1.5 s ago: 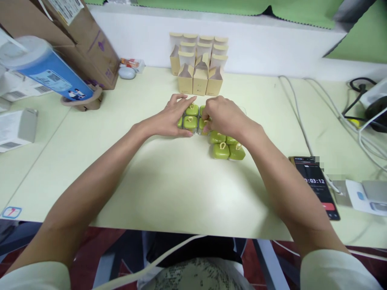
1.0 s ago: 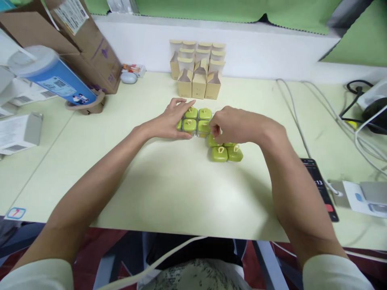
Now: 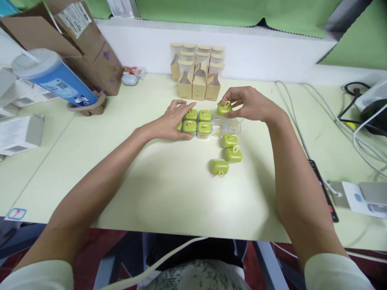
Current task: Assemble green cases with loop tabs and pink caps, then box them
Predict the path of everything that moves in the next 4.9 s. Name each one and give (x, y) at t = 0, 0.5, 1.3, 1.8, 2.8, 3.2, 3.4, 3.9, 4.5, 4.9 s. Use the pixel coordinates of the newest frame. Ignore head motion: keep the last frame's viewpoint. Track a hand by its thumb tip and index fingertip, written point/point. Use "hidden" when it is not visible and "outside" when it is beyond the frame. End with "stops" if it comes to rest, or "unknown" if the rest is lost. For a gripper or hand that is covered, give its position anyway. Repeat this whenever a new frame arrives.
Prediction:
green cap with loop tab: (224, 109) (223, 110) (219, 115) stops
green cap with loop tab: (230, 140) (230, 140) (230, 140) (230, 140) (230, 140) (236, 128) (238, 121) (245, 107) (235, 114) (236, 114)
left hand: (193, 142)/(198, 104) (193, 142)/(198, 105) (194, 142)/(198, 104) (192, 141)/(198, 105) (195, 138)/(199, 96) (157, 83)/(156, 85) (161, 90)/(161, 97) (164, 98)/(164, 101) (165, 104)/(168, 105) (165, 106)/(169, 105)
right hand: (224, 116)/(222, 108) (224, 118)/(221, 109) (217, 118)/(214, 112) (215, 119)/(214, 113) (237, 117)/(238, 112) unknown

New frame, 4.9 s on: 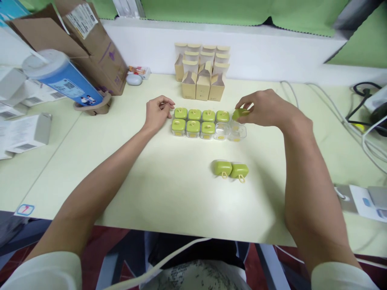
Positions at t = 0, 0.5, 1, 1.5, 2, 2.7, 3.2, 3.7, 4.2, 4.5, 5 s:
green cap with loop tab: (223, 168) (223, 168) (223, 168) (223, 168) (223, 168) (223, 168) (226, 152) (229, 134) (232, 116) (226, 123) (225, 125)
left hand: (168, 106)/(173, 105) (170, 106)/(173, 105) (181, 107)/(179, 108) (182, 108)/(179, 109) (181, 108)/(179, 108) (183, 108)/(180, 109) (180, 102)/(178, 108) stops
right hand: (239, 119)/(235, 113) (234, 121)/(234, 115) (235, 120)/(232, 114) (227, 117)/(224, 112) (230, 140)/(225, 100) (231, 140)/(226, 104) (220, 175)/(208, 173) (222, 162)/(211, 162) (231, 125)/(218, 122) (230, 130)/(216, 123) (228, 129)/(217, 122)

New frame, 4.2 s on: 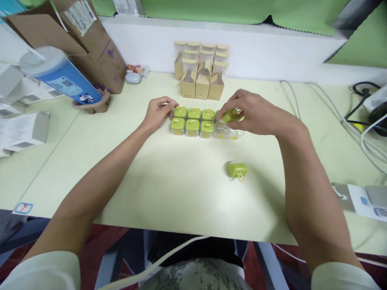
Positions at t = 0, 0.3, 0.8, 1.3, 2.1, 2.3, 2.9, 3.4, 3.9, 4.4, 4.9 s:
green cap with loop tab: (232, 116) (225, 123) (225, 124) (223, 127) stops
green cap with loop tab: (238, 169) (238, 169) (238, 169) (238, 169) (238, 169) (238, 169) (243, 151) (241, 122) (241, 125) (238, 127) (237, 130)
left hand: (180, 101)/(177, 107) (179, 102)/(178, 108) (180, 102)/(178, 108) (180, 103)/(178, 108) (180, 102)/(178, 109) (180, 102)/(178, 109) (179, 101)/(178, 108) (179, 102)/(178, 109) (180, 102)/(177, 111) (180, 102)/(177, 111) (174, 93)/(178, 99)
right hand: (230, 124)/(217, 122) (229, 129)/(216, 123) (228, 128)/(216, 122) (225, 132)/(215, 125) (225, 130)/(218, 131) (224, 139)/(224, 130) (246, 158)/(232, 149) (242, 126)/(236, 119) (242, 127)/(235, 121) (238, 131)/(232, 126) (236, 131)/(237, 107)

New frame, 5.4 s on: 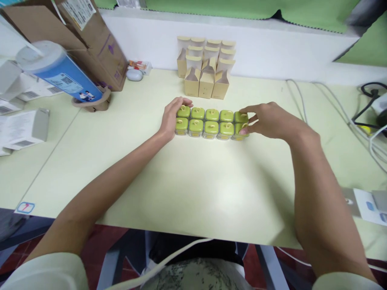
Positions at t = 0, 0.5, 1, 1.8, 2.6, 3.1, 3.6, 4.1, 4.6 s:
right hand: (242, 131)/(239, 116) (226, 144)/(235, 103) (226, 140)/(231, 109) (227, 140)/(231, 109) (222, 142)/(253, 106) (222, 138)/(246, 116) (222, 139)/(247, 116) (216, 135)/(253, 113) (230, 138)/(250, 118)

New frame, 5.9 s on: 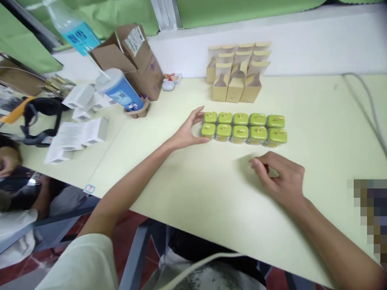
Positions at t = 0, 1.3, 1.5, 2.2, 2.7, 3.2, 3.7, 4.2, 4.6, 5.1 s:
green cap with loop tab: (208, 129) (228, 173) (227, 180) (244, 181) (232, 179) (226, 174) (207, 170) (211, 172) stops
green cap with loop tab: (210, 117) (230, 154) (230, 160) (248, 156) (232, 158) (228, 153) (218, 152) (219, 153) (215, 154) (203, 151)
pair of clear plastic cases: (207, 135) (222, 167) (219, 175) (208, 153) (209, 124) stops
left hand: (212, 142)/(207, 105) (221, 175)/(235, 145) (222, 183)/(237, 148) (206, 169)/(215, 139) (210, 140)/(213, 108) (214, 145)/(216, 106) (212, 147)/(215, 106) (206, 148)/(213, 103) (200, 118)/(201, 81) (208, 113)/(208, 99)
right hand: (255, 160)/(254, 169) (242, 170)/(234, 156) (242, 169)/(234, 162) (269, 166)/(262, 167) (247, 168)/(242, 165) (240, 164)/(238, 158) (215, 165)/(211, 157) (211, 190)/(210, 153) (207, 176)/(209, 159) (216, 154)/(215, 150)

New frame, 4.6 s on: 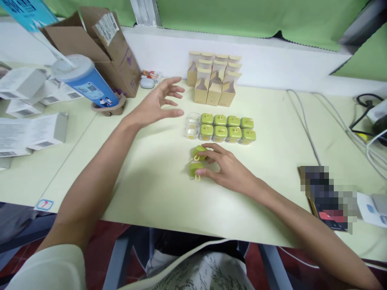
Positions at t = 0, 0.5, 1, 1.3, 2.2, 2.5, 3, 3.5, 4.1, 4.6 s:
green cap with loop tab: (221, 131) (221, 131) (221, 131) (221, 131) (221, 131) (221, 131) (222, 132) (223, 132) (227, 164) (230, 176)
green cap with loop tab: (220, 120) (220, 120) (220, 120) (220, 120) (220, 120) (220, 120) hidden hidden (224, 148) (223, 156)
green cap with loop tab: (207, 130) (207, 130) (207, 130) (207, 132) (209, 167) (213, 172) stops
green cap with loop tab: (207, 118) (207, 118) (207, 118) (206, 118) (207, 152) (209, 155) stops
green cap with loop tab: (199, 152) (188, 150) stops
left hand: (185, 118)/(184, 83) (193, 114)/(191, 100) (205, 145)/(215, 97) (207, 145)/(212, 91) (193, 139)/(205, 100) (197, 142)/(209, 100) (222, 149)/(231, 91) (224, 148)/(230, 88) (218, 146)/(233, 97) (233, 145)/(244, 92)
right hand: (194, 173)/(194, 158) (201, 151)/(199, 148) (210, 115)/(213, 105) (200, 119)/(207, 117) (211, 157)/(212, 154) (223, 142)/(222, 138) (220, 120)/(222, 114) (223, 112)/(227, 111) (229, 153)/(231, 153) (248, 116)/(248, 112)

